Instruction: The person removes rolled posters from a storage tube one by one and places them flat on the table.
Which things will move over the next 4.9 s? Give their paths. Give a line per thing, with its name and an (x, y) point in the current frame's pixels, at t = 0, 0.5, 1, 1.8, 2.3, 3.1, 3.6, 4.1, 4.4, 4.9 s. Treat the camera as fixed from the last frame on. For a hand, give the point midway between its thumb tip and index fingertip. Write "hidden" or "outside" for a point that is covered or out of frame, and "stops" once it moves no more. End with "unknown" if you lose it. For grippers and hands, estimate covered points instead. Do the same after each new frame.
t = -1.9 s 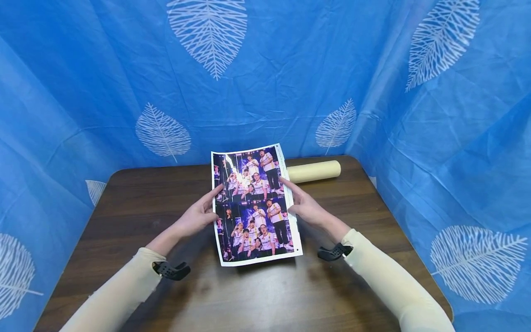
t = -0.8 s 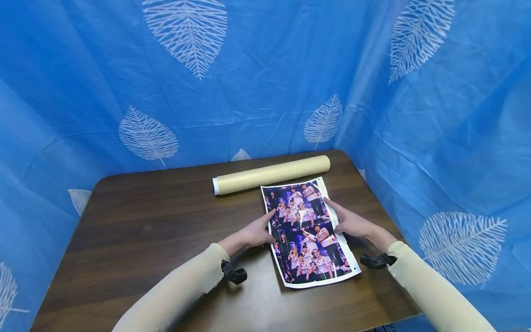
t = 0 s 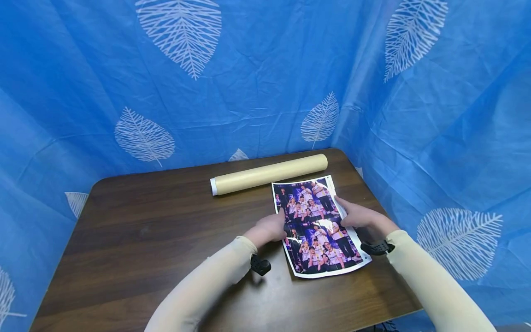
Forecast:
left hand: (285, 221) (288, 225) (292, 230) (293, 238) (299, 236) (302, 228) (300, 226) (302, 230) (304, 236) unknown
right hand: (341, 212) (340, 213) (340, 219) (342, 227) (346, 222) (347, 216) (346, 215) (346, 218) (347, 221) (349, 228)

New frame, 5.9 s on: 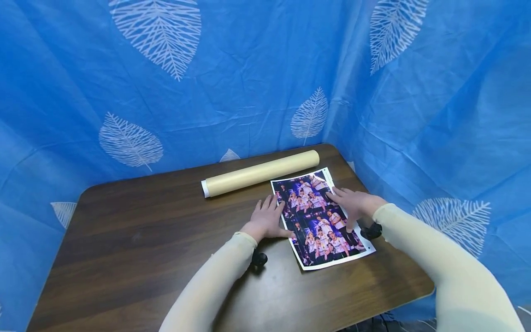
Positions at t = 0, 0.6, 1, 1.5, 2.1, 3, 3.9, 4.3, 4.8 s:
right hand: (338, 212) (337, 211) (339, 210) (339, 206) (334, 197) (305, 172) (241, 181) (223, 183) (211, 184)

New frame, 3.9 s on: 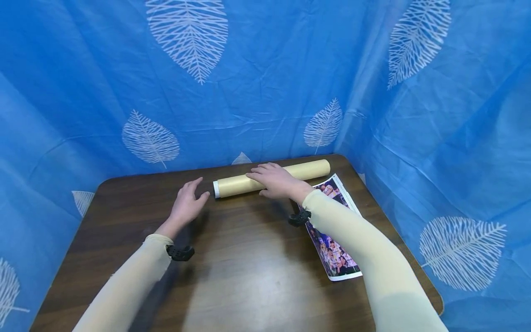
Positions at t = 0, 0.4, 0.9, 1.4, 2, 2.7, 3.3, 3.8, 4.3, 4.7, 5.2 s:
left hand: (205, 185) (205, 188) (212, 188) (215, 188) (218, 189) (217, 191) (214, 191) (210, 191) (216, 189) stops
right hand: (254, 184) (236, 185) (224, 185) (220, 184) (220, 185) (220, 186) (216, 185) stops

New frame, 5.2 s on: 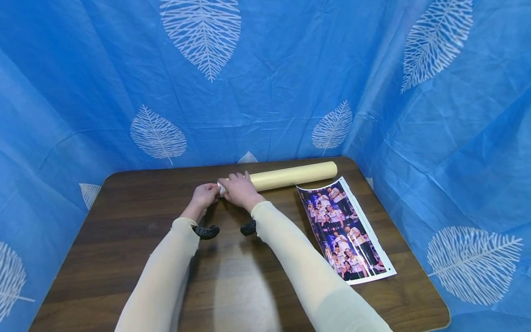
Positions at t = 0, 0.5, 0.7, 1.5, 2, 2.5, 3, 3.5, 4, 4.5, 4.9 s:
left hand: (221, 188) (218, 189) (217, 189) (214, 189) (211, 189) (213, 189) (212, 190) (208, 190) (213, 189) (211, 189) (206, 190)

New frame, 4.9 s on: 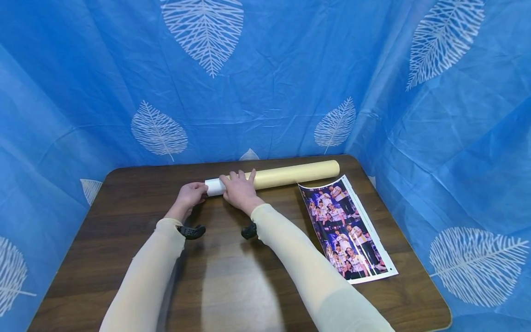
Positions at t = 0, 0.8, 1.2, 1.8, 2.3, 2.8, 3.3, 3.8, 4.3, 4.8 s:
white rolled poster: (214, 187) (212, 186) (211, 186) (210, 187) (208, 187) (207, 188) (204, 188) (202, 189) (200, 188) (197, 189)
left hand: (207, 187) (202, 187) (199, 187) (199, 187) (195, 188) (193, 188) (188, 188) (184, 189) (180, 190) (173, 191)

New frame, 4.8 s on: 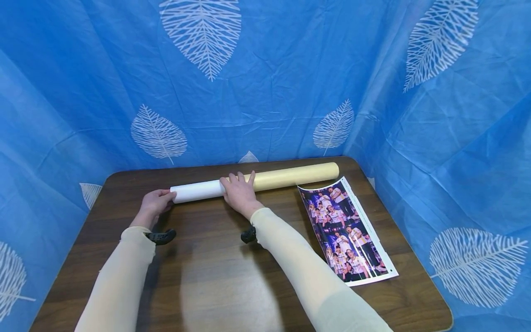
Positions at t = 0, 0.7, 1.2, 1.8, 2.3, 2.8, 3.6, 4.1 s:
white rolled poster: (197, 192) (194, 192) (192, 192) (189, 193) (187, 194) (185, 194) (181, 194) (177, 195)
left hand: (173, 193) (167, 194) (164, 195) (158, 196) (154, 197) (149, 198) (140, 199) (133, 200)

